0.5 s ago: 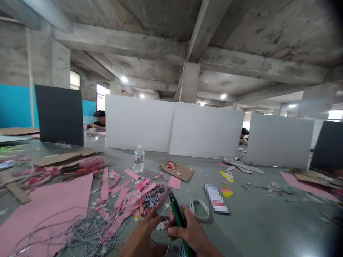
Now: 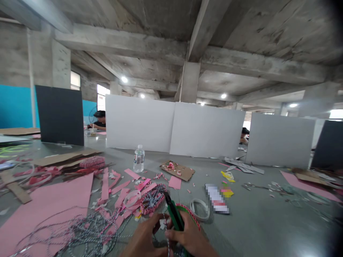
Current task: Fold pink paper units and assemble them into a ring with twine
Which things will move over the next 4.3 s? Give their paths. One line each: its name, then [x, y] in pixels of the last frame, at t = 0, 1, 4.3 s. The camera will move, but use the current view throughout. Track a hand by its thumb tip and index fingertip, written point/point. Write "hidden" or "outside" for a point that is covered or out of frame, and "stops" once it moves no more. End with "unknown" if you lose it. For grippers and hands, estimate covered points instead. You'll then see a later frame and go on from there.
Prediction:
green utility knife: [175, 213] [180, 227] [171, 228]
left hand: [168, 254]/[169, 222] outside/[165, 220] [159, 252]/[157, 234]
right hand: [168, 235]/[168, 227] [181, 229]/[174, 228] [177, 236]/[170, 224]

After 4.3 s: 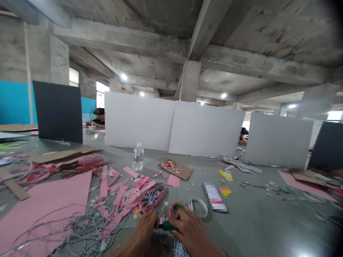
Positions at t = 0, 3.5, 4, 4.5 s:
green utility knife: [169, 226] hidden hidden [11, 229]
length of blue-white twine: [160, 236] [154, 228] [154, 228] hidden

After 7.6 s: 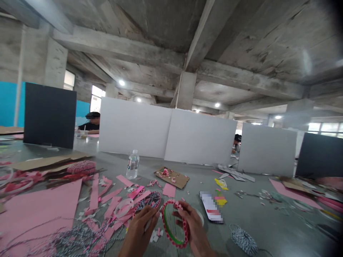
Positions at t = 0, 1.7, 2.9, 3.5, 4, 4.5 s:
pink and green folded paper ring: [175, 223] [170, 235] [169, 236] [168, 232] stops
left hand: [159, 213]/[162, 218] [164, 213]/[165, 223] [163, 220]/[166, 220] stops

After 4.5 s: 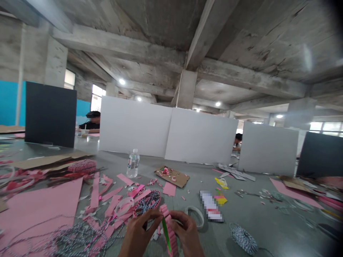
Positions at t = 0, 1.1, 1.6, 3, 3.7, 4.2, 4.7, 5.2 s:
left hand: [162, 216]/[163, 216] [161, 217]/[163, 209] [164, 221]/[166, 215] [163, 220]/[163, 224] [161, 218]/[161, 218] [167, 222]/[162, 229] [168, 223]/[165, 229] [168, 223]/[167, 228]

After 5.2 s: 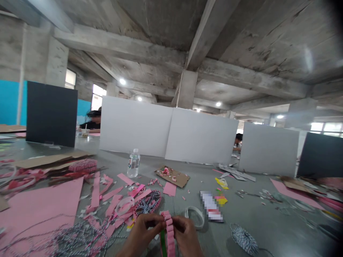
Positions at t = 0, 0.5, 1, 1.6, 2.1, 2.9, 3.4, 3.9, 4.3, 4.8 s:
pink and green folded paper ring: [168, 233] [165, 236] [162, 236] [157, 233] [159, 233] [163, 233] [166, 234] [163, 236] [165, 237] [163, 235]
left hand: [168, 222]/[167, 228] [166, 224]/[166, 229] [168, 226]/[168, 227] [167, 223]/[166, 228] [168, 226]/[159, 227] [161, 218]/[161, 220] [166, 219]/[169, 232] [166, 229]/[162, 233] [162, 234]/[166, 234] [166, 219]/[166, 233]
right hand: [169, 233]/[163, 228] [169, 231]/[165, 222] [163, 231]/[161, 231] [163, 225]/[163, 230] [165, 234]/[164, 234] [167, 231]/[164, 226] [168, 229]/[165, 226] [166, 227]/[166, 229] [169, 233]/[167, 228] [169, 230]/[165, 226]

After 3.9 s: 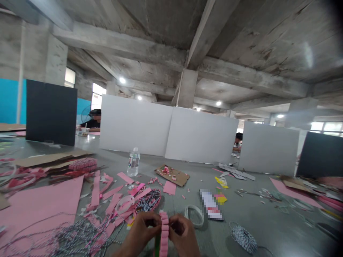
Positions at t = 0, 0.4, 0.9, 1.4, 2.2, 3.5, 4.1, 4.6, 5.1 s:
left hand: [166, 227]/[162, 231] [162, 232]/[166, 232] [166, 217]/[166, 231] [167, 223]/[168, 235] [160, 224]/[162, 226] [165, 222]/[165, 218] [165, 225]/[165, 229] [167, 221]/[170, 224] [168, 224]/[166, 223]
right hand: [166, 225]/[166, 228] [169, 232]/[167, 226] [168, 228]/[165, 224] [168, 222]/[165, 225] [165, 228]/[165, 227] [167, 219]/[166, 219] [169, 219]/[167, 221] [168, 220]/[168, 218] [166, 221]/[165, 223]

